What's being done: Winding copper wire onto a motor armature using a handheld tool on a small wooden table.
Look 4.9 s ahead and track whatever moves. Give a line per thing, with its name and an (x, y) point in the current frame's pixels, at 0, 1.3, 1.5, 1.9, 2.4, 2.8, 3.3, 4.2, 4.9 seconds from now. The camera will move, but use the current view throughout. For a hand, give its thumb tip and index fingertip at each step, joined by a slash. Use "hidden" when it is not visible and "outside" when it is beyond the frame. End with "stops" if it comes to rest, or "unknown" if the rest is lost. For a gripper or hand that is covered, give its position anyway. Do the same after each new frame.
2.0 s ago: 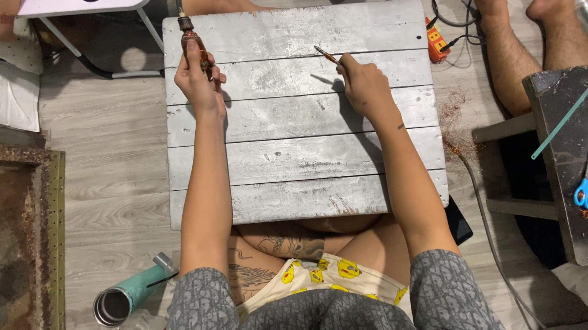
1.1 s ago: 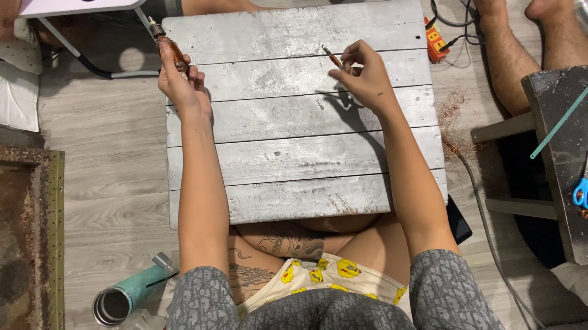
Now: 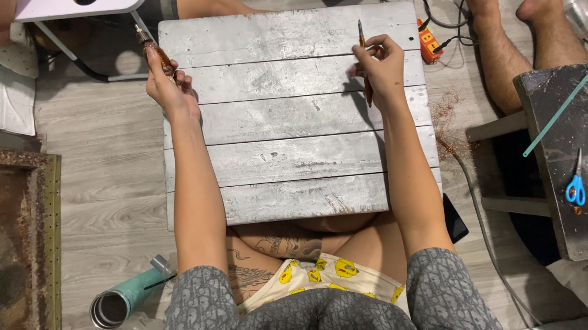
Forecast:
copper-wound motor armature: (157, 57) (277, 74) (277, 73) (286, 95) (292, 96) (290, 91) (306, 118) (295, 104) (300, 112)
pen wrapped with copper wire: (365, 64) (380, 81) (380, 81) (380, 81) (380, 81) (380, 81) (380, 81) (380, 81) hidden
left hand: (148, 54)/(164, 55) (287, 80)/(285, 75) (283, 77)/(286, 74) (282, 94)/(287, 85) (294, 95)/(285, 88) (287, 89)/(285, 83) (306, 122)/(300, 115) (291, 106)/(294, 95) (301, 123)/(300, 115)
right hand: (355, 49)/(362, 45) (292, 97)/(291, 104) (295, 99)/(293, 110) (309, 108)/(301, 113) (308, 99)/(309, 105) (310, 108)/(309, 113) (309, 93)/(313, 91) (313, 101)/(311, 109) (306, 95)/(306, 95)

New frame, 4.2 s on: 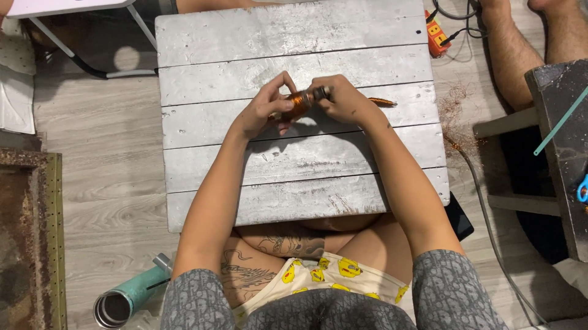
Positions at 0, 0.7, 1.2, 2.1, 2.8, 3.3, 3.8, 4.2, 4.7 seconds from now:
copper-wound motor armature: (298, 103) (303, 111) (288, 80) (243, 55) (178, 53) (151, 58) (161, 45) (223, 48) (281, 74)
pen wrapped with copper wire: (369, 101) hidden hidden (314, 92) (339, 85) (361, 66) (379, 51) (397, 50) (410, 72)
left hand: (293, 104)/(296, 94) (304, 122)/(303, 113) (292, 86)/(297, 87) (243, 53)/(253, 58) (166, 48)/(184, 51) (139, 55)/(157, 51) (156, 41)/(175, 49) (225, 36)/(235, 61) (291, 74)/(290, 83)
right hand: (316, 99)/(314, 108) (309, 93)/(308, 93) (301, 90)/(295, 81) (305, 93)/(302, 71) (330, 89)/(336, 81) (360, 66)/(354, 52) (378, 48)/(382, 47) (387, 54)/(401, 34) (295, 92)/(297, 96)

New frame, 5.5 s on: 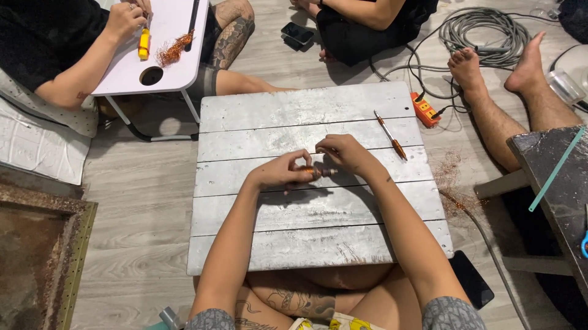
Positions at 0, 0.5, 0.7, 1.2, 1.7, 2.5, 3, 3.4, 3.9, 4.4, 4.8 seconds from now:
copper-wound motor armature: (308, 172) (300, 148) (296, 143) (309, 171) (299, 148) (300, 172) (298, 157) (303, 147) (277, 128) (265, 122) (260, 119)
pen wrapped with copper wire: (390, 136) (390, 136) (390, 136) (390, 136) (390, 136) (390, 136) (390, 136) (390, 136) (331, 144) (323, 141) (325, 143)
left hand: (312, 176)/(308, 167) (306, 148)/(302, 147) (299, 143)/(295, 141) (315, 178)/(308, 171) (299, 145)/(296, 144) (300, 170)/(298, 166) (306, 164)/(306, 157) (305, 153)/(301, 137) (282, 130)/(273, 117) (270, 122)/(261, 112) (264, 122)/(257, 113)
right hand: (323, 149)/(319, 150) (311, 156)/(312, 156) (312, 159)/(310, 160) (320, 153)/(317, 156) (309, 155)/(314, 159) (316, 160)/(312, 161) (310, 154)/(312, 155) (312, 148)/(314, 144) (318, 145)/(315, 142) (318, 143)/(316, 139) (318, 145)/(320, 136)

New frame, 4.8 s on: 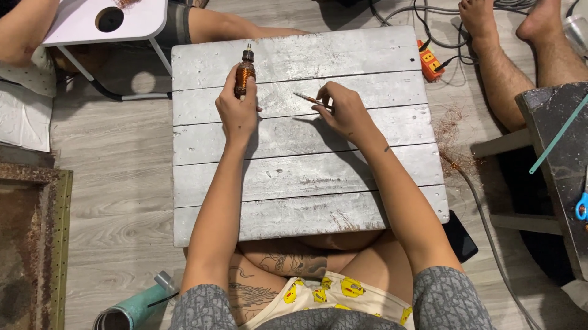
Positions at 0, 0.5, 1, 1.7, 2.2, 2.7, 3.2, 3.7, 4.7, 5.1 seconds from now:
copper-wound motor armature: (244, 74) (256, 80) (245, 77) (218, 72) (199, 71) (198, 74) (195, 74) (184, 78) (168, 82) (167, 82)
pen wrapped with copper wire: (324, 105) (335, 86) (336, 91) (338, 96) (328, 103) (337, 109) (353, 104) (357, 105) (374, 113) (375, 108)
left hand: (250, 78)/(241, 65) (262, 82)/(251, 67) (252, 79)/(241, 66) (225, 73)/(215, 61) (195, 72)/(205, 66) (190, 68)/(207, 76) (187, 70)/(202, 72) (172, 73)/(189, 75) (158, 76)/(172, 77) (157, 77)/(170, 77)
right hand: (315, 105)/(317, 95) (327, 86)/(332, 81) (336, 75)/(328, 77) (336, 80)/(326, 86) (323, 100)/(326, 106) (337, 110)/(337, 114) (355, 106)/(354, 109) (356, 107)/(356, 112) (372, 114)/(379, 117) (372, 112)/(378, 111)

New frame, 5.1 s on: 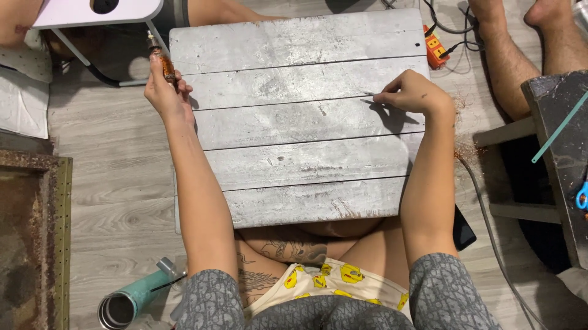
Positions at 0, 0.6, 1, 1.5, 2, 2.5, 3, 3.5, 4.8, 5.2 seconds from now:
copper-wound motor armature: (163, 65) (182, 59) (277, 78) (282, 78) (295, 128) (284, 94) (297, 135) (290, 98) (294, 101) (293, 89)
pen wrapped with copper wire: (381, 95) (385, 95) (403, 88) stops
left hand: (152, 60)/(166, 60) (174, 53)/(188, 56) (282, 74)/(285, 77) (280, 74)/(290, 75) (297, 127)/(295, 119) (285, 90)/(278, 86) (294, 136)/(293, 127) (289, 94)/(282, 91) (303, 108)/(299, 104) (304, 94)/(298, 96)
right hand: (377, 99)/(383, 98) (380, 102)/(381, 89) (301, 104)/(297, 88) (299, 105)/(294, 120) (314, 107)/(304, 110) (300, 114)/(303, 122) (311, 102)/(312, 106) (303, 106)/(307, 119) (311, 103)/(312, 108) (310, 99)/(306, 101)

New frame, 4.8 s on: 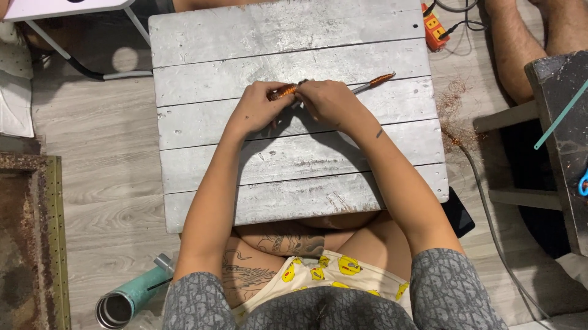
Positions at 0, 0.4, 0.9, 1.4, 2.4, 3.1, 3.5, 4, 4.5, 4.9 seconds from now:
copper-wound motor armature: (285, 92) (283, 80) (269, 68) (204, 52) (160, 55) (201, 53) (265, 71) (273, 78) (286, 113) (278, 97)
pen wrapped with copper wire: (366, 86) (366, 86) (334, 86) (329, 75) (357, 58) (364, 61) (375, 70) stops
left hand: (294, 99)/(290, 95) (295, 84)/(289, 86) (278, 65)/(275, 81) (205, 49)/(217, 46) (152, 51)/(168, 49) (200, 49)/(213, 54) (272, 71)/(268, 85) (277, 77)/(275, 70) (286, 111)/(289, 102) (291, 101)/(280, 86)
right hand: (302, 94)/(304, 99) (301, 89)/(297, 92) (307, 89)/(301, 80) (321, 79)/(313, 69) (355, 58)/(352, 51) (364, 61)/(370, 60) (287, 94)/(283, 80) (292, 89)/(287, 99) (301, 89)/(298, 93) (295, 97)/(298, 99)

